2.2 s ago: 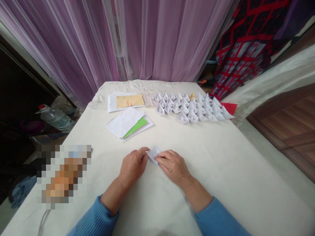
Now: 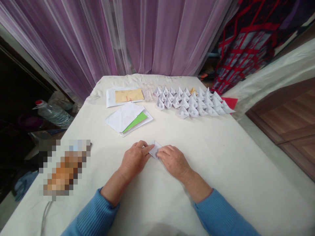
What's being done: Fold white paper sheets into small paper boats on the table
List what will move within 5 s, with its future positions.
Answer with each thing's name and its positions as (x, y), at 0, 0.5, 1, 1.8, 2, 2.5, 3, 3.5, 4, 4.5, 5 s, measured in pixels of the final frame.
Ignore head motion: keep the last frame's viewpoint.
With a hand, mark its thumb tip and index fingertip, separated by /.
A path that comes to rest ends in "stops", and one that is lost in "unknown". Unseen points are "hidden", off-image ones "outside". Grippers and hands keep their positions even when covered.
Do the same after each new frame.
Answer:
left hand: (148, 153)/(154, 146) (150, 157)/(154, 146) (151, 156)/(154, 145) (152, 157)/(155, 145) (152, 158)/(155, 145) (148, 156)/(153, 146) (148, 154)/(152, 147) (147, 155)/(148, 144) (152, 152)/(154, 143) (152, 150)/(154, 140) (143, 161)/(146, 149)
right hand: (158, 155)/(157, 158) (158, 155)/(157, 157) (159, 156)/(158, 158) (159, 155)/(158, 158) (159, 156)/(158, 159) (161, 160)/(157, 162) (160, 165)/(155, 159) stops

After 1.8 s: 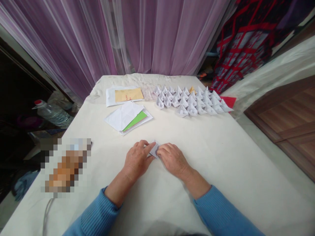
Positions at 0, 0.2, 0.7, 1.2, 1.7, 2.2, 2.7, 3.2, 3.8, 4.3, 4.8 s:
left hand: (151, 155)/(155, 143) (152, 156)/(155, 144) (148, 154)/(152, 145) (148, 152)/(151, 146) (147, 153)/(148, 142) (152, 151)/(153, 141) (152, 148)/(153, 138) (143, 159)/(145, 147) (151, 162)/(154, 154) (156, 159)/(155, 155) (157, 162)/(156, 152)
right hand: (159, 153)/(158, 156) (159, 154)/(158, 157) (161, 157)/(157, 160) (160, 163)/(155, 157) (159, 165)/(153, 158) (158, 166)/(153, 157) (159, 164)/(153, 157) (159, 165)/(153, 157) (163, 159)/(156, 155) (165, 155)/(161, 150) (160, 153)/(157, 144)

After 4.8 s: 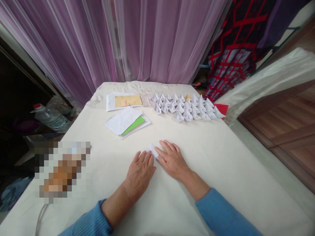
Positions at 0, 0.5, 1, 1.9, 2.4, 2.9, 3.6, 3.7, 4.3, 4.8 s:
left hand: (154, 166)/(153, 156) (154, 166)/(154, 156) (154, 167)/(153, 156) (154, 166)/(153, 154) (154, 166)/(152, 156) (154, 166)/(151, 158) (152, 168)/(152, 156) (152, 167)/(152, 157) (152, 170)/(153, 159) (149, 171)/(152, 159)
right hand: (158, 157)/(155, 148) (154, 152)/(151, 145) (153, 153)/(149, 147) (153, 150)/(150, 143) (157, 154)/(155, 146) (162, 159)/(159, 149) (161, 160)/(158, 150) (160, 160)/(157, 149) (154, 164)/(149, 155) (159, 167)/(154, 156)

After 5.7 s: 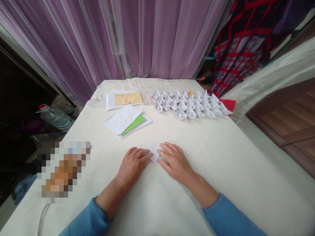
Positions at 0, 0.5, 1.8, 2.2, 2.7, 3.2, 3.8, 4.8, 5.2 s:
left hand: (150, 159)/(153, 155) (147, 153)/(147, 155) (147, 151)/(142, 155) (143, 150)/(142, 152) (157, 164)/(157, 150) (155, 169)/(153, 151) (152, 169)/(150, 153) (146, 152)/(145, 152) (148, 148)/(148, 148)
right hand: (161, 159)/(156, 151) (160, 152)/(157, 153) (161, 149)/(160, 152) (161, 149)/(161, 152) (161, 148)/(160, 152) (162, 149)/(162, 149) (155, 156)/(150, 147) (157, 152)/(158, 151) (157, 153)/(158, 145)

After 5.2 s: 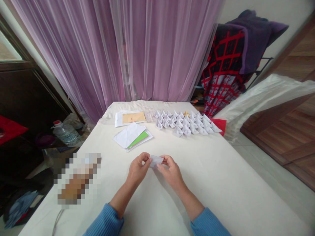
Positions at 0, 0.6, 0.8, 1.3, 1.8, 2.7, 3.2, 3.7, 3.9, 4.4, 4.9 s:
small folded white paper: (155, 161) (159, 164) (156, 165) (154, 175) (154, 171) stops
left hand: (151, 159)/(151, 159) (152, 165)/(154, 165) (151, 165)/(153, 165) (149, 174)/(151, 176) (148, 175)/(148, 176) (149, 172)/(146, 176) (147, 173)/(146, 176) (145, 173)/(155, 168) (144, 174)/(154, 168) (147, 171)/(153, 166) (148, 171)/(153, 166)
right hand: (159, 164)/(159, 158) (160, 166)/(158, 164) (161, 165)/(160, 167) (159, 175)/(157, 177) (161, 172)/(160, 174) (160, 170)/(162, 173) (160, 170)/(162, 173) (162, 170)/(160, 170) (162, 171)/(157, 168) (157, 184)/(152, 174) (165, 182)/(161, 171)

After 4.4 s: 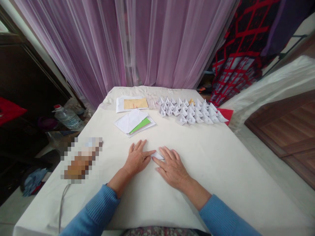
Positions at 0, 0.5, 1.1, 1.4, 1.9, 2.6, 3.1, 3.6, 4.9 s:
small folded white paper: (157, 156) (156, 156) (157, 156) (158, 154) (158, 142) (155, 140) stops
left hand: (148, 156)/(154, 152) (149, 156)/(154, 151) (154, 160)/(153, 156) (155, 156)/(153, 155) (157, 144)/(159, 142) (157, 143)/(157, 140) (156, 143)/(156, 141) (156, 143)/(155, 140) (153, 142)/(154, 138)
right hand: (157, 168)/(152, 158) (165, 167)/(162, 156) (164, 166)/(162, 156) (166, 164)/(162, 154) (161, 139)/(156, 138) (157, 138)/(153, 136) (157, 138)/(153, 135) (157, 138)/(153, 135) (157, 141)/(152, 138)

